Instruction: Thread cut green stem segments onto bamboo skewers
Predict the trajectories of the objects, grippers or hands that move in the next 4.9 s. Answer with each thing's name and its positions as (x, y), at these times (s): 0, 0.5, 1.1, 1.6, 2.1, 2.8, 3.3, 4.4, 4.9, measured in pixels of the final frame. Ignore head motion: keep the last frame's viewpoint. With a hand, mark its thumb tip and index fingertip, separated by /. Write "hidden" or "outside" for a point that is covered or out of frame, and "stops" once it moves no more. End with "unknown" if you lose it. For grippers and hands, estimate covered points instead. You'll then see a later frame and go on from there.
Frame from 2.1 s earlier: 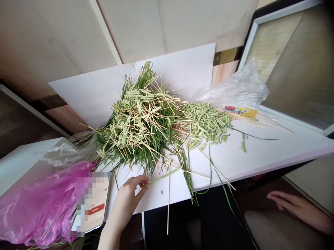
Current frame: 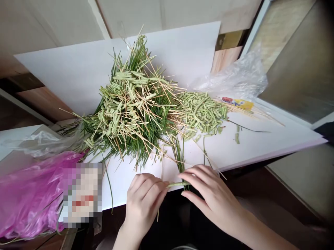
long green stem: (176, 184) (182, 191) (185, 195) (198, 201) (226, 153) (188, 190) (181, 187) (207, 211) (223, 150)
left hand: (165, 185)/(169, 184) (176, 193)/(180, 188) (182, 198)/(185, 205) (195, 201)/(198, 221) (211, 222)/outside (178, 193)/(176, 185) (174, 189)/(173, 189) (202, 210)/(202, 234) (183, 199)/(185, 209)
right hand: (184, 186)/(179, 178) (186, 190)/(186, 199) (189, 188)/(189, 194) (201, 190)/(196, 192) (226, 150)/(219, 151) (185, 192)/(172, 175) (185, 185)/(185, 192) (209, 204)/(203, 203) (226, 149)/(218, 147)

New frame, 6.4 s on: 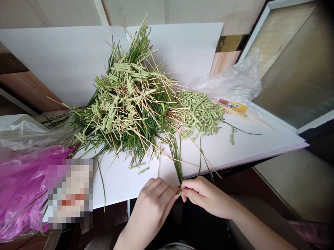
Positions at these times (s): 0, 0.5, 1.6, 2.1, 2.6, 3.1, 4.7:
long green stem: (180, 192) (181, 196) (239, 161) (139, 174) hidden hidden hidden
left hand: (178, 194)/(181, 192) (180, 196)/(180, 197) (149, 176)/(151, 177) (128, 167)/(129, 161) (129, 168)/(133, 165) (126, 167)/(129, 164) (153, 196)/(153, 192)
right hand: (183, 190)/(187, 204) (181, 191)/(185, 206) (226, 165)/(222, 164) (140, 175)/(139, 173) (195, 137)/(194, 137) (238, 118)/(241, 116) (219, 198)/(219, 204)

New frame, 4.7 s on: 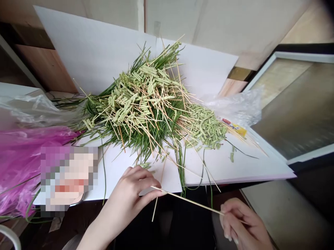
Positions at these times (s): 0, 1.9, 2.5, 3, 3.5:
short green stem segment: hidden (160, 175) (163, 180) (165, 184) (168, 184)
bamboo skewer: (189, 201) (173, 208) (173, 207) (174, 209) (177, 208)
left hand: (163, 193)/(162, 190) (160, 175)/(158, 179) (163, 179)/(160, 186) (165, 184)/(161, 192) (170, 187)/(165, 193)
right hand: (223, 207)/(221, 214) (175, 217)/outside (176, 215)/(181, 248) (177, 215)/(186, 246) (180, 216)/(189, 243)

